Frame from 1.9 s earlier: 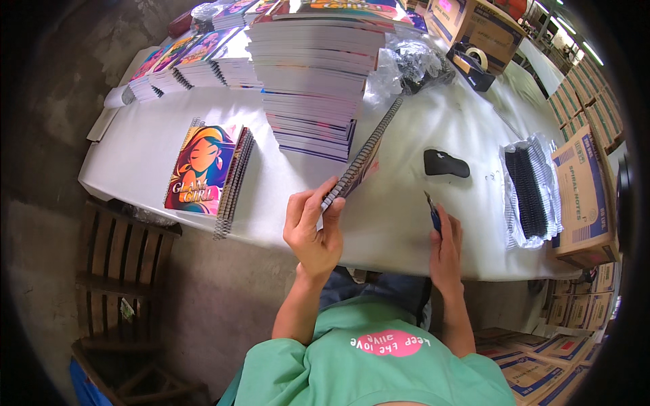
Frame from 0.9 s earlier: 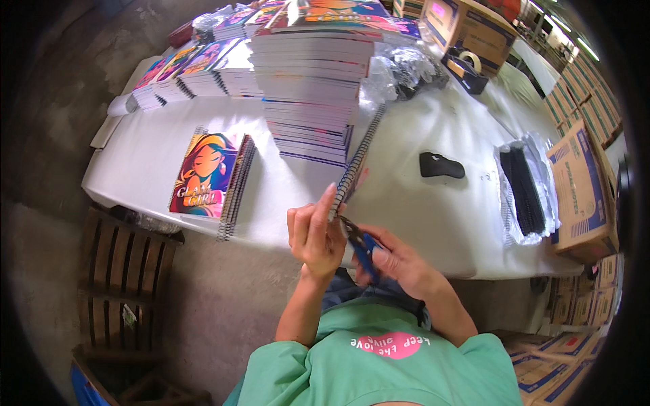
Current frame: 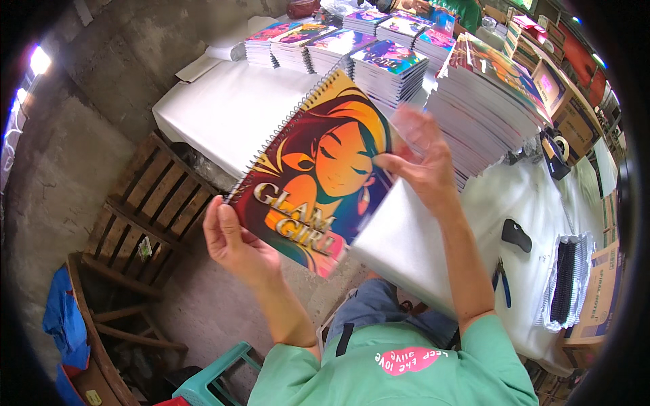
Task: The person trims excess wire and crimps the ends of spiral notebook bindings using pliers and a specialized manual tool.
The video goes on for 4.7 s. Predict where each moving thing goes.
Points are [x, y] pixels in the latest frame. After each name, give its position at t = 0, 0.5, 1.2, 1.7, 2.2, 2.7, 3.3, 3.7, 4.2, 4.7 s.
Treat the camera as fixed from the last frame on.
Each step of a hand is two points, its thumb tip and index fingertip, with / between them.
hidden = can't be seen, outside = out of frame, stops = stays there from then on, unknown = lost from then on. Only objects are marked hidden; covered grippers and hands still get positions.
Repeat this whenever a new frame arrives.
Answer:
Glam Girl spiral notebook: [315, 175] [327, 147] [328, 161] [336, 157] [330, 159] [328, 160] [324, 155] stops
Glam Girl spiral notebook: [503, 71] [503, 71] [503, 71] [503, 71] [503, 71] [503, 71] [542, 88] [554, 184] [467, 248] [462, 242]
left hand: [220, 214]/[216, 199] [179, 151]/[156, 135] [294, 145]/[274, 138] [326, 112]/[318, 104] [306, 143]/[290, 140] [289, 148]/[282, 148] [480, 99]/[450, 51] [539, 159]/[532, 138] [462, 255]/[473, 229] [474, 257]/[465, 237]
right hand: [385, 153]/[407, 107] [358, 98]/[365, 83] [354, 156]/[366, 150] [362, 154]/[367, 147] [357, 156]/[374, 143] [358, 162]/[384, 125] [548, 105]/[547, 101] [530, 243]/[553, 215] [563, 258]/[566, 254] [541, 264]/[547, 238]

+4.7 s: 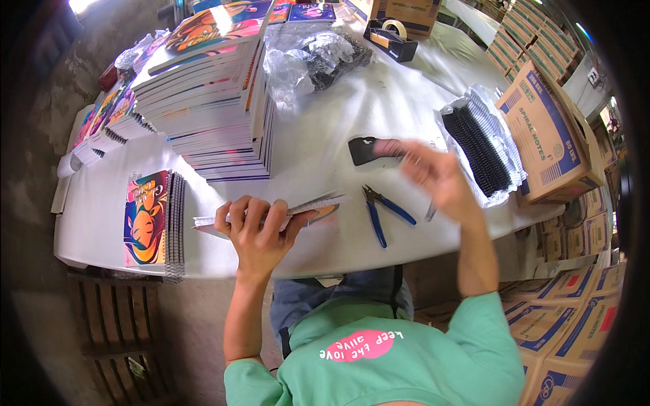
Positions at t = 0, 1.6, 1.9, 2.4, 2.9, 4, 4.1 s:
Glam Girl spiral notebook: [279, 215] [252, 228] [253, 230] [267, 230] [275, 222] [259, 235] [265, 239]
black coil-spinning pad: [368, 150] [368, 150] [368, 150] [368, 150] [371, 148] [355, 239] [329, 221]
black spiral coil: [432, 208] [364, 211] [364, 208] [371, 221] [388, 231] [385, 234] [373, 233]
left hand: [313, 216]/[282, 207] [338, 220]/[315, 209] [344, 226]/[317, 219] [326, 228]/[293, 217] [332, 229]/[297, 222] [339, 240]/[287, 206] [333, 237]/[279, 209]
right hand: [403, 170]/[392, 135] [353, 218]/[337, 207] [358, 220]/[340, 209] [358, 219]/[343, 193] [388, 155]/[371, 142] [353, 216]/[332, 216] [345, 201]/[327, 198]

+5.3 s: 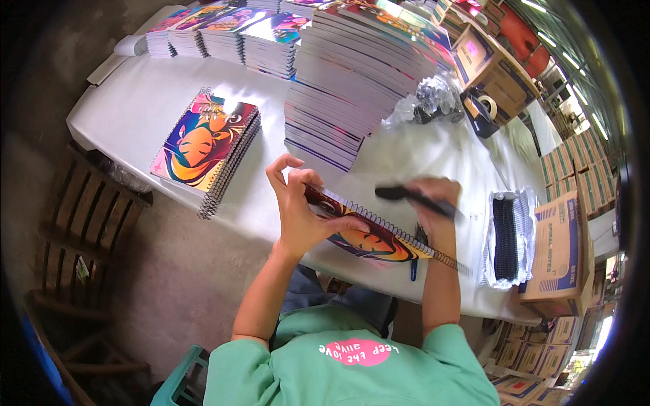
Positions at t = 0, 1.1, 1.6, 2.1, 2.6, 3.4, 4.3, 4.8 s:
Glam Girl spiral notebook: [366, 231] [362, 234] [355, 188] [366, 182] [366, 179] [347, 190] [203, 140] [198, 136]
blue-handled pliers: [416, 254] [416, 254] [416, 248] [389, 244] [375, 260] [369, 256] [406, 235] [406, 235]
black coil-spinning pad: [414, 199] [385, 163] [440, 194] stops
black spiral coil: [391, 227] [373, 227] [367, 175] [374, 172] [373, 172] [351, 175] [177, 123] hidden
left hand: [363, 225]/[311, 177] [328, 199]/[297, 190] [335, 204]/[327, 190] [343, 211]/[341, 195] [338, 213]/[343, 194] [302, 206]/[292, 181] [161, 159]/[156, 143] [128, 183]/[118, 175]
right hand: [392, 207]/[388, 194] [404, 181]/[396, 163] [405, 260]/[429, 240] [375, 262]/[385, 220] [356, 273]/[363, 232] [360, 271]/[368, 230] [247, 102]/[242, 95] [251, 140]/[254, 118]

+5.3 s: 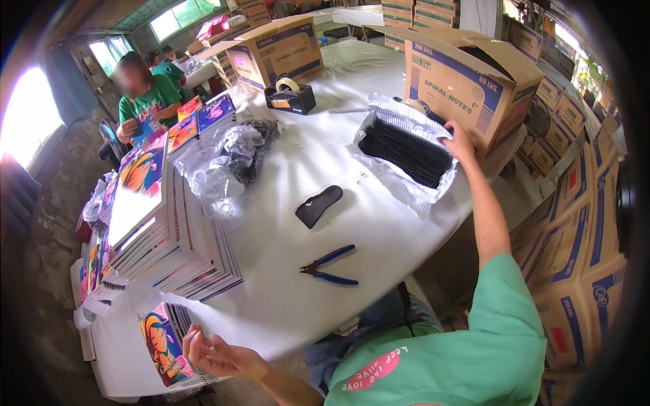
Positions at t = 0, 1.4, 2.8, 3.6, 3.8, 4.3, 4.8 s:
Glam Girl spiral notebook: [139, 188] [139, 188] [205, 262] [251, 316] [261, 321] [261, 325] [256, 323]
plastic bag of black coils: [404, 152] [395, 168] [396, 174] stops
black spiral coil: hidden hidden [299, 265] [339, 262] [318, 262] [309, 282] [308, 285]
left hand: [207, 344]/[195, 340] [236, 295]/[201, 285] [160, 287]/[160, 280] [278, 299]/[262, 298] [296, 300]/[272, 307] [302, 294]/[279, 308] [304, 294]/[285, 291]
right hand: [435, 136]/[442, 123] [380, 166]/[368, 144] [290, 240]/[277, 186] [313, 261]/[296, 248] [315, 267]/[299, 259] [310, 287]/[297, 286] [309, 286]/[296, 283]

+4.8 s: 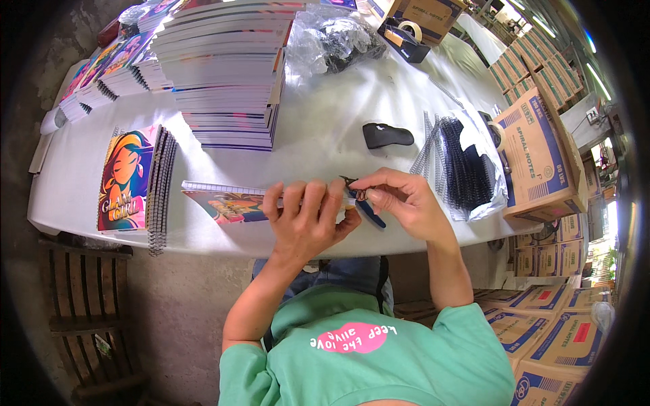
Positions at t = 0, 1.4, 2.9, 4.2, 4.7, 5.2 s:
Glam Girl spiral notebook: [259, 202] [274, 200] [278, 192] [258, 202] [259, 211] [267, 205]
black coil-spinning pad: [387, 136] [387, 136] [387, 136] [350, 190] [409, 124] [369, 159]
black spiral coil: [368, 195] [390, 191] [387, 207] [388, 223] [348, 156] [337, 192]
left hand: [347, 202]/[336, 186] [325, 204]/[313, 185] [335, 198]/[305, 186] [342, 215]/[292, 170] [316, 186]/[289, 185] [326, 199]/[300, 201]
right hand: [368, 197]/[355, 186] [362, 197]/[361, 181] [377, 198]/[358, 180] [365, 188]/[354, 181] [405, 175]/[411, 133] [366, 204]/[381, 175]

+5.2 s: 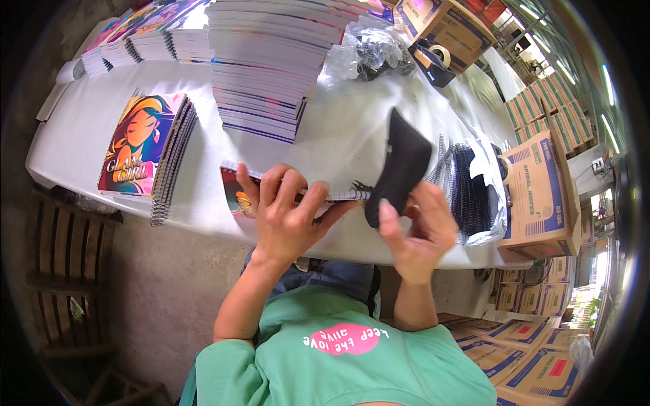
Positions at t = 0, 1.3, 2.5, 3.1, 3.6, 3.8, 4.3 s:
Glam Girl spiral notebook: [284, 195] [313, 213] [330, 226] [326, 230] [325, 219] [316, 179] [309, 168]
blue-handled pliers: [362, 189] [362, 189] [362, 189] [362, 189] [362, 189] [376, 212] [414, 206]
black coil-spinning pad: [398, 167] [353, 207] [334, 178] [297, 178] [364, 136] stops
black spiral coil: [357, 194] [393, 239] [366, 226] [337, 221] [333, 205] [325, 149] [303, 135]
left hand: [345, 199]/[321, 196] [334, 230]/[305, 204] [321, 215]/[273, 181] [312, 220]/[258, 173] [274, 179]/[262, 184] [271, 181]/[261, 166] [278, 176]/[240, 152]
right hand: [385, 210]/[405, 185] [377, 211]/[365, 196] [363, 204]/[351, 188] [326, 177]/[310, 163] [378, 173]/[390, 143] [371, 223]/[390, 192] [398, 222]/[422, 188]

